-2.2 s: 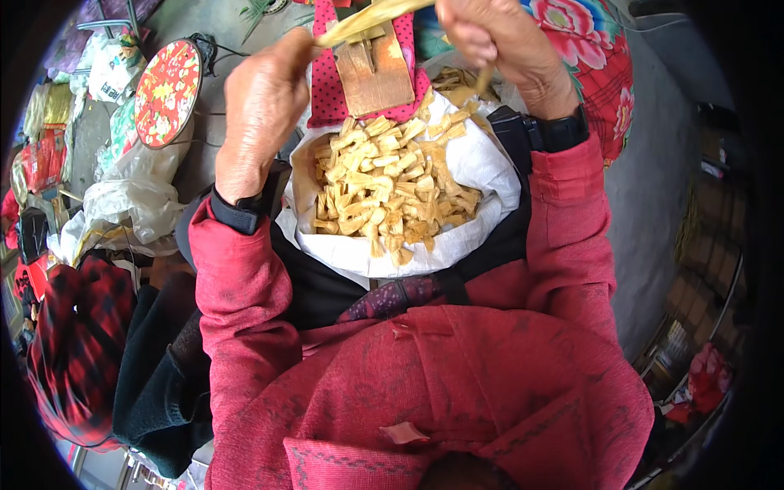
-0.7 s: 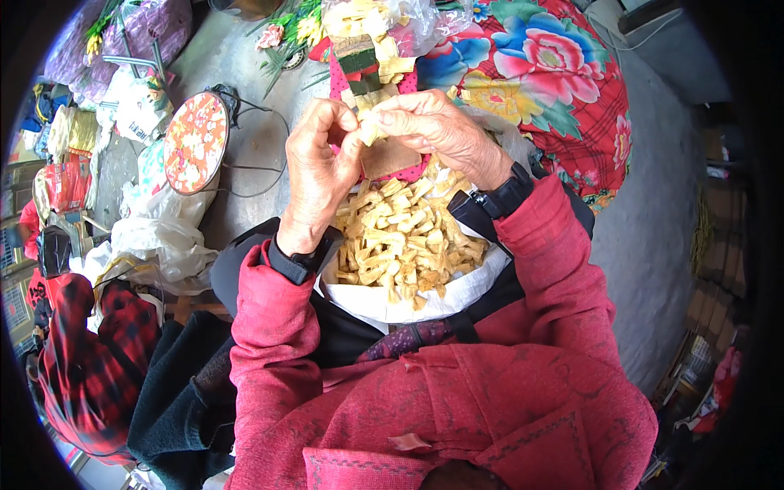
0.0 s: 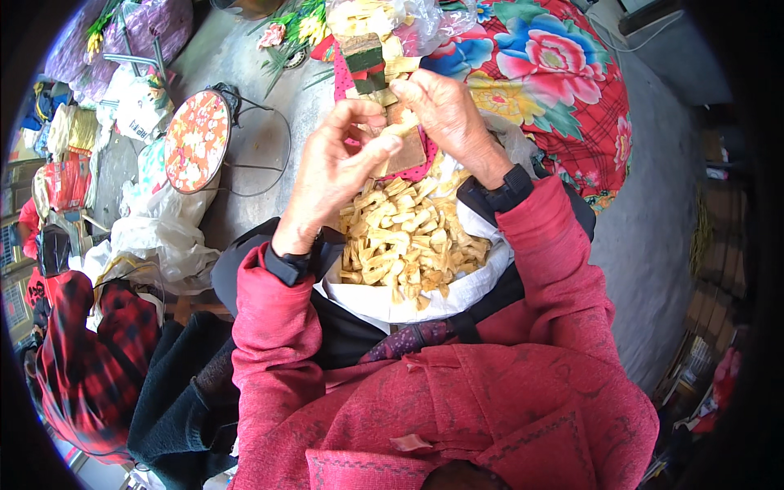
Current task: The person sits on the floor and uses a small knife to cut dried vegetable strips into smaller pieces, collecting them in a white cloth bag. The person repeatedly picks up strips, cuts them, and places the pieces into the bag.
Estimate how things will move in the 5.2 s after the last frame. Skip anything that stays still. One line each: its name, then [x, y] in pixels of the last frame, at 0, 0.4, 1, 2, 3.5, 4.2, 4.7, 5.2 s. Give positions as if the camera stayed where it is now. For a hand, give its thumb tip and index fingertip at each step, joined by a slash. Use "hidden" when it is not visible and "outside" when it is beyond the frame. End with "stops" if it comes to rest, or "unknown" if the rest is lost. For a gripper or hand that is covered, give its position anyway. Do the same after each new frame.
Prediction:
yellow dried strip: [399, 127] [403, 131] [397, 130] [383, 129] [395, 115] [405, 128] [408, 118] [408, 120]
left hand: [393, 137]/[384, 119] [397, 153]/[387, 154] [400, 167]/[377, 153] [368, 120]/[364, 120] [378, 130]/[369, 148] [397, 148]/[385, 151] [381, 181]/[380, 178] [401, 151]/[383, 142]
right hand: [396, 89]/[402, 95] [394, 90]/[403, 85] [395, 116]/[409, 119] [377, 155]/[380, 147] [404, 76]/[401, 82] [397, 85]/[408, 92] [415, 120]/[410, 115] [401, 128]/[410, 128]

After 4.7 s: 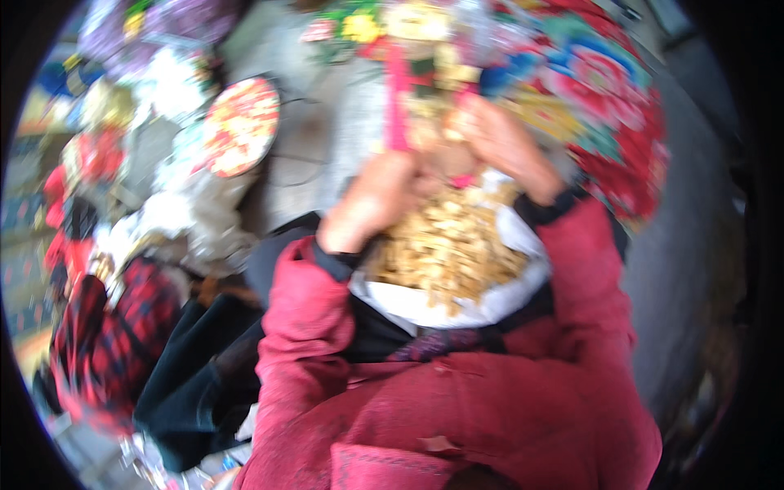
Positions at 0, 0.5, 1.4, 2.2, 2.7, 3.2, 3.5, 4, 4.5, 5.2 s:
yellow dried strip: [456, 125] [456, 127] [456, 132] [439, 141] [429, 117] [438, 135] [457, 136] [442, 93] [441, 107] [439, 125]
left hand: [424, 185]/[424, 182] [450, 158]/[433, 147] [447, 142]/[436, 132] [435, 149]/[433, 126] [441, 138]/[432, 154] [447, 147]/[436, 121] [445, 158]/[430, 161] [398, 124]/[400, 111] [425, 110]/[443, 134] [431, 129]/[434, 127]
right hand: [462, 128]/[458, 122] [451, 136]/[459, 136] [452, 142]/[464, 138] [448, 145]/[450, 145] [443, 117]/[440, 127] [436, 102]/[450, 109] [440, 93]/[457, 106] [479, 90]/[454, 102] [443, 137]/[422, 119] [444, 122]/[446, 124]

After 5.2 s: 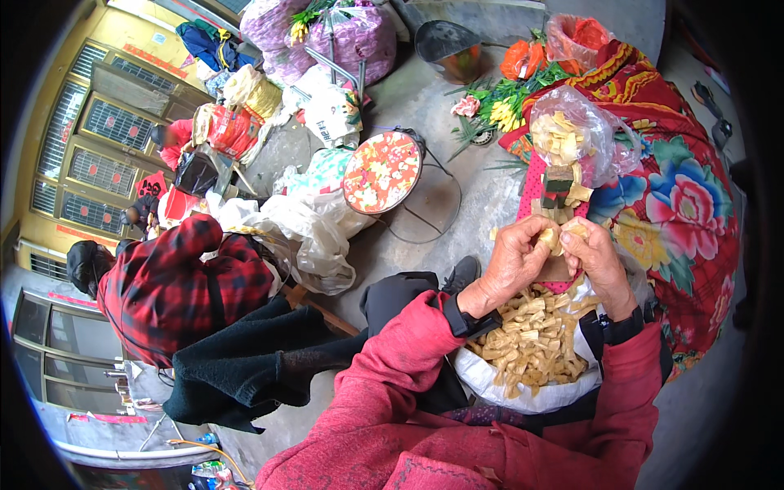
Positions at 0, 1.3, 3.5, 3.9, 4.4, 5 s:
left hand: [550, 237]/[553, 235] [543, 233]/[547, 223] [540, 240]/[538, 220] [552, 258]/[553, 243] [544, 230]/[539, 230] [546, 247]/[539, 244]
right hand: [562, 234]/[562, 235] [552, 238]/[559, 230] [583, 205]/[584, 216] [562, 215]/[566, 224] [568, 207]/[572, 211] [571, 219]/[567, 248]

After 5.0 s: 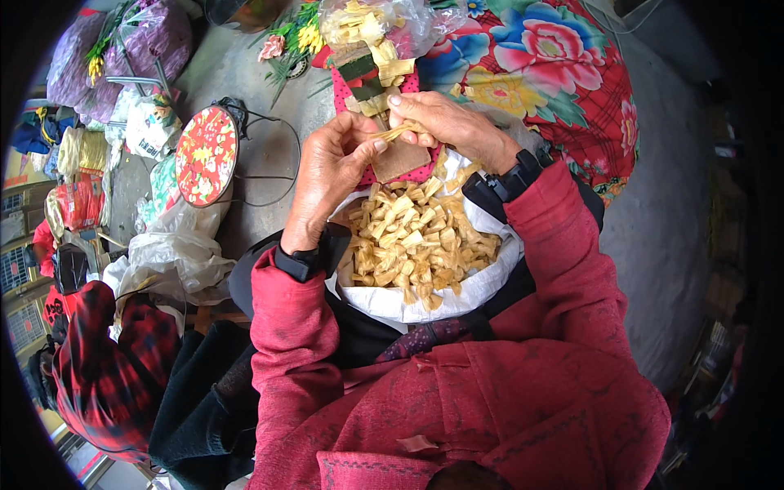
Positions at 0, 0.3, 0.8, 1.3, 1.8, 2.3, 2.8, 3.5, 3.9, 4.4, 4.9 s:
yellow dried strip: [398, 131] [403, 121] [384, 123] [397, 118] hidden hidden hidden hidden hidden hidden hidden
left hand: [382, 141]/[372, 142] [375, 130]/[372, 132] [369, 129]/[366, 131] [371, 127]/[363, 117] [395, 150]/[402, 169] [392, 201]/[387, 228] [367, 224]/[358, 202] [422, 301]/[432, 253] [415, 296]/[426, 265] [416, 314]/[422, 306] [418, 316]/[429, 302]
right hand: [394, 99]/[408, 132] [412, 70]/[402, 120] [399, 115]/[409, 108] [398, 102]/[399, 123] [390, 145]/[390, 152] [403, 189]/[391, 178] [451, 186]/[460, 176] [485, 202]/[496, 179] [470, 201]/[473, 181] [512, 154]/[518, 161] [481, 168]/[480, 164]

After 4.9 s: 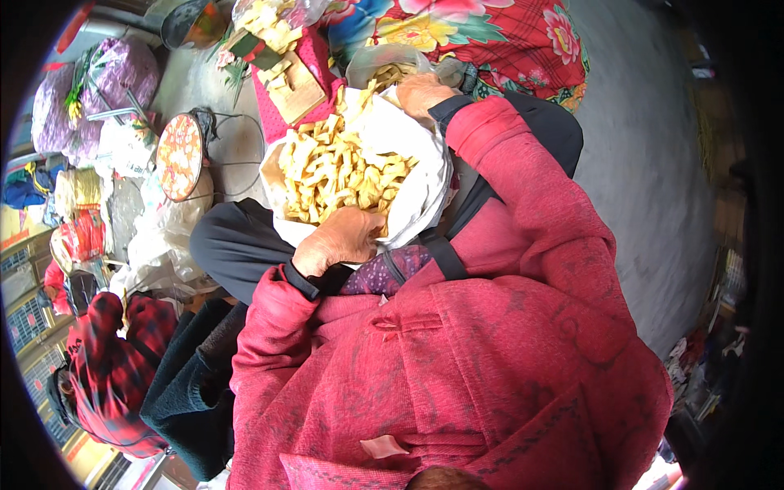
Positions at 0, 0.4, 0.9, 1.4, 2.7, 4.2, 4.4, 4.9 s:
white woven sack: [358, 171] [358, 171] [358, 171] [361, 181] [356, 189] [358, 195] [357, 190] [340, 202]
long yellow dried strip: hidden hidden [387, 72] [375, 98] [381, 123] [406, 103] [401, 98] [374, 117]
left hand: [365, 248]/[373, 232] [373, 228]/[376, 204] [379, 196]/[373, 166] [377, 193]/[371, 170] [331, 204]/[313, 182] [326, 197]/[299, 178] [282, 228]/[249, 223] [241, 220]/[248, 217]
right hand: [405, 102]/[406, 100] [416, 107]/[420, 105] [398, 89]/[414, 87] [406, 123]/[394, 108] [418, 165]/[397, 153] [429, 138]/[414, 119] [424, 125]/[412, 101] [441, 86]/[426, 72]

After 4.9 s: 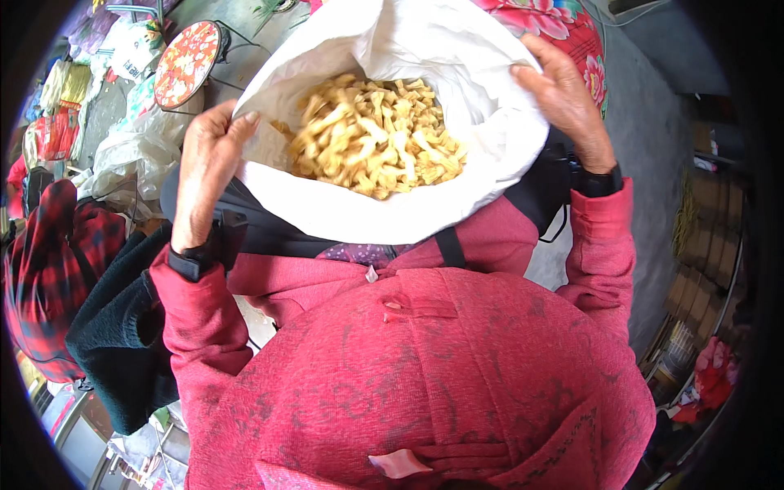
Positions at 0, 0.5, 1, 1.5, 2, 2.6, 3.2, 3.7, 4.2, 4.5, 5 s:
white woven sack: [386, 125] [337, 144] [363, 140] [377, 136] [406, 192] [349, 194] [314, 101] [381, 128] [369, 123] [365, 126] [365, 106]
long yellow dried strip: [444, 65] [419, 66] [513, 39] [558, 36] [606, 92] [618, 94] [490, 43] [415, 68] [402, 56] [408, 48] [425, 26]
left hand: [252, 121]/[258, 122] [174, 121]/[187, 115] [194, 124]/[213, 125] [226, 101]/[240, 116] [432, 195]/[413, 194] [417, 189]/[389, 202] [220, 108]/[213, 47] [312, 119]/[349, 89] [296, 99]/[295, 85] [289, 92]/[285, 89] [340, 118]/[361, 93]
right hand: [510, 67]/[498, 51] [427, 109]/[415, 82] [501, 73]/[493, 31] [540, 50]/[532, 21] [579, 98]/[580, 77] [592, 106]/[590, 75] [496, 63]/[480, 41] [439, 117]/[428, 115] [399, 84]/[396, 88] [405, 67]/[399, 73] [419, 45]/[429, 41]

